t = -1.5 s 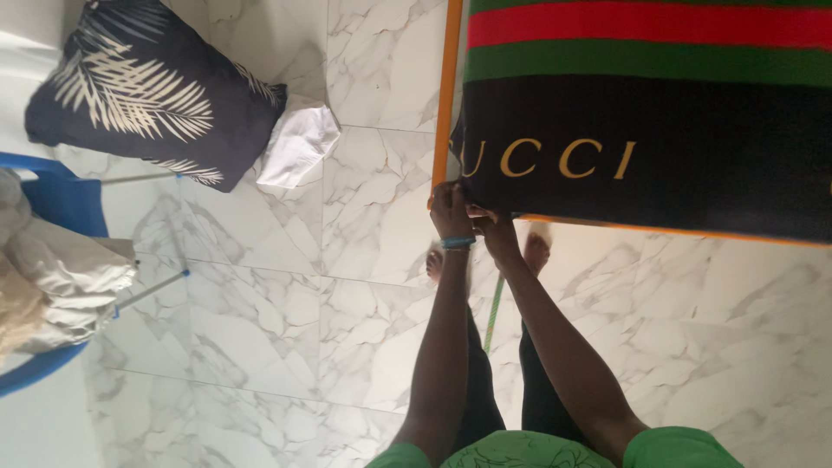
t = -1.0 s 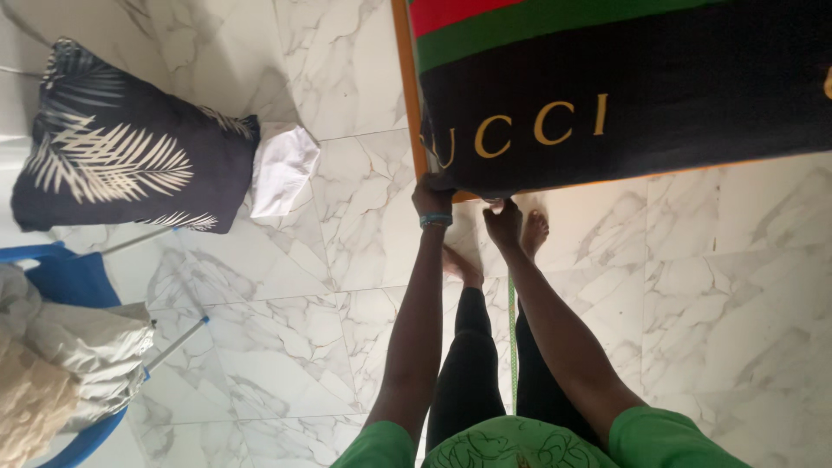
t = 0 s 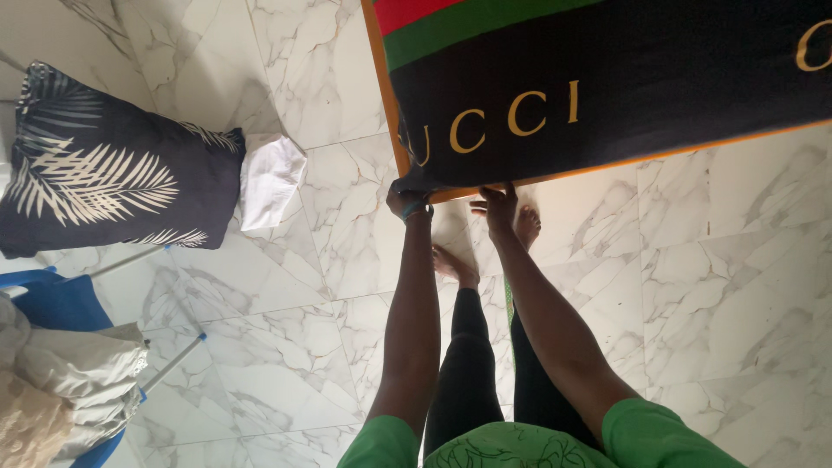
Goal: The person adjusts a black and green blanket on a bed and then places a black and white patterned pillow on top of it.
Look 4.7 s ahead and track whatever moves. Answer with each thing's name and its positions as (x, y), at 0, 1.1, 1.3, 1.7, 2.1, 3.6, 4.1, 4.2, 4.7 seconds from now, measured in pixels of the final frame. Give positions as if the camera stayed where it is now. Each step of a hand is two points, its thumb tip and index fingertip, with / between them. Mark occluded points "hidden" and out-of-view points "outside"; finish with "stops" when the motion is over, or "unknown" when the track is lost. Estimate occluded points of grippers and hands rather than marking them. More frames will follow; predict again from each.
black Gucci-print blanket with green and red stripes: (598, 78) (582, 74) (574, 71) (591, 64) (609, 41) (561, 84) (563, 59) (563, 54) (553, 72)
left hand: (406, 178)/(411, 176) (409, 177)/(419, 172) (444, 194)/(457, 187) (437, 182)/(469, 166) (397, 199)/(407, 186) (404, 161)/(418, 160) (404, 178)/(411, 169) (407, 173)/(413, 166) (414, 160)/(414, 155)
right hand: (483, 188)/(496, 177) (474, 183)/(468, 186) (540, 180)/(527, 174) (580, 157)/(560, 148) (443, 207)/(440, 199) (412, 197)/(416, 189) (394, 179)/(396, 171) (395, 183)/(398, 176) (427, 215)/(430, 197)

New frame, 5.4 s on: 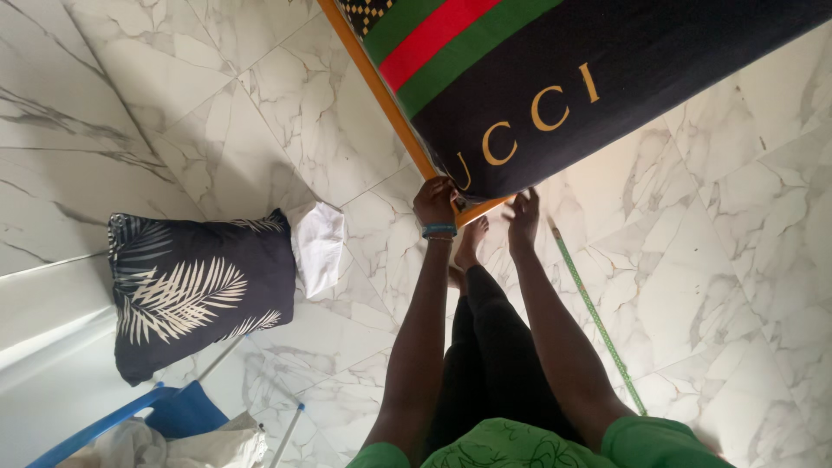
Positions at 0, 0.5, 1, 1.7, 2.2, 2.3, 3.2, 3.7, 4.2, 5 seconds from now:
black Gucci-print blanket with green and red stripes: (546, 72) (547, 66) (556, 20) outside outside outside outside outside outside outside
left hand: (446, 183)/(448, 178) (445, 169)/(456, 156) (433, 153)/(419, 145) (454, 140)/(415, 133) (455, 143)/(416, 137) (456, 141)/(417, 134) (465, 23)/outside (472, 58)/(487, 9) (473, 56)/(488, 9) (462, 82)/(484, 20)
right hand: (510, 203)/(516, 184) (502, 179)/(481, 167) (558, 199)/(585, 195) (489, 67)/(518, 31) (479, 70)/(514, 30) (479, 71)/(514, 31) (483, 70)/(518, 31) (484, 63)/(530, 27) stops

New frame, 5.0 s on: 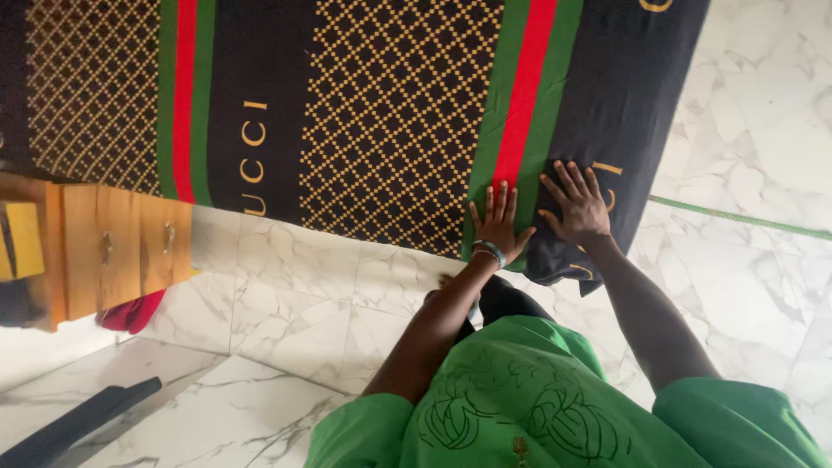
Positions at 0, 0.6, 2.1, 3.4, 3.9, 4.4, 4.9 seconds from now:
black Gucci-print blanket with green and red stripes: (364, 124) (337, 88) (330, 102) (334, 118) (314, 119) (300, 116) (298, 100)
left hand: (533, 227)/(511, 187) (479, 272)/(487, 240) (450, 259)/(454, 252) (483, 262)/(511, 239) (441, 243)/(448, 228) (409, 236)/(415, 231) (414, 229)/(416, 227)
right hand: (541, 212)/(544, 175) (469, 210)/(484, 185) (476, 273)/(478, 253) (523, 260)/(535, 251) (471, 247)/(471, 243) (433, 241)/(437, 235) (422, 241)/(419, 236)

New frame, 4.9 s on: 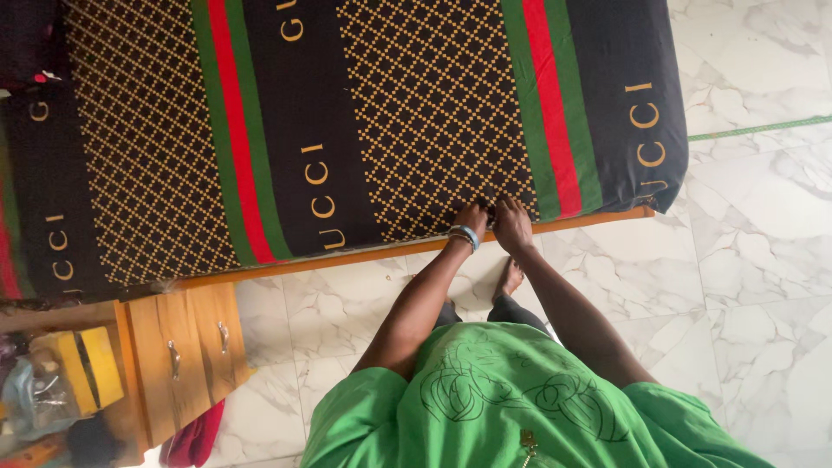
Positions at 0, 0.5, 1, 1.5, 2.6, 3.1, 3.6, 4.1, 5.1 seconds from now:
black Gucci-print blanket with green and red stripes: (351, 130) (333, 129) (336, 123) (329, 116) (319, 123) (301, 135) (289, 126) (287, 133) (275, 123)
left hand: (484, 211)/(484, 210) (446, 221)/(447, 209) (437, 218)/(438, 221) (415, 229)/(417, 225) (363, 203)/(351, 203) (356, 227)/(344, 220) (350, 226)/(347, 224) (324, 221)/(324, 221) (301, 211)/(300, 207)
right hand: (499, 215)/(496, 210) (459, 222)/(452, 214) (445, 228)/(445, 217) (426, 229)/(430, 223) (385, 206)/(376, 192) (359, 217)/(352, 207) (343, 219)/(338, 208) (342, 218)/(341, 212) (304, 207)/(301, 204)

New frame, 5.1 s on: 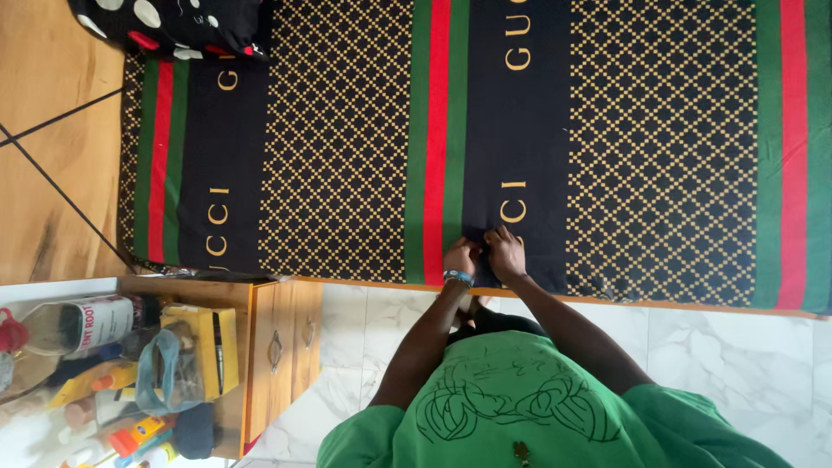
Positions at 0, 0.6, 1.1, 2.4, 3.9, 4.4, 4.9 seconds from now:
black Gucci-print blanket with green and red stripes: (481, 149) (486, 145) (488, 149) (459, 154) (449, 162) (466, 172) (464, 188)
left hand: (480, 243)/(478, 238) (471, 219)/(470, 217) (462, 227)/(462, 221) (437, 256)/(422, 206) (422, 269)/(445, 230) (447, 278)/(469, 254) (467, 279)/(467, 278)
right hand: (490, 241)/(486, 237) (475, 230)/(474, 218) (478, 232)/(474, 219) (441, 233)/(443, 216) (437, 257)/(471, 238) (489, 287)/(528, 278) (513, 282)/(506, 291)

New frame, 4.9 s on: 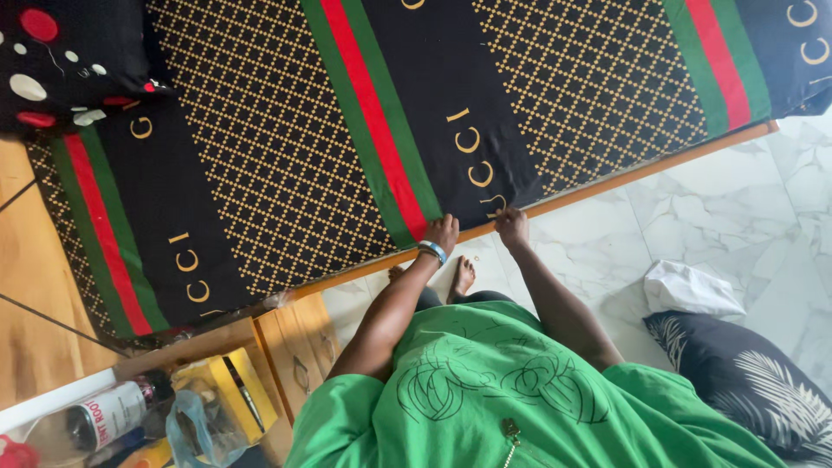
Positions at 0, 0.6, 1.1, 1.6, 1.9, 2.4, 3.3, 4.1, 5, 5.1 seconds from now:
black Gucci-print blanket with green and red stripes: (416, 137) (418, 134) (410, 125) (399, 124) (383, 133) (365, 143) (319, 129) (233, 140) (209, 146) (206, 146)
left hand: (454, 222)/(454, 221) (452, 221)/(452, 217) (436, 234)/(428, 227) (388, 247)/(377, 231) (369, 244)/(368, 238) (367, 250)/(369, 253) (300, 234)/(301, 231) (141, 289)/(125, 297) (120, 310)/(130, 316) (117, 311)/(129, 310)
right hand: (498, 205)/(495, 217) (491, 209)/(487, 219) (463, 210)/(459, 225) (392, 227)/(405, 222) (393, 230)/(407, 228) (375, 239)/(376, 239) (299, 228)/(298, 229) (166, 257)/(166, 255) (96, 214)/(84, 199) (98, 214)/(88, 198)

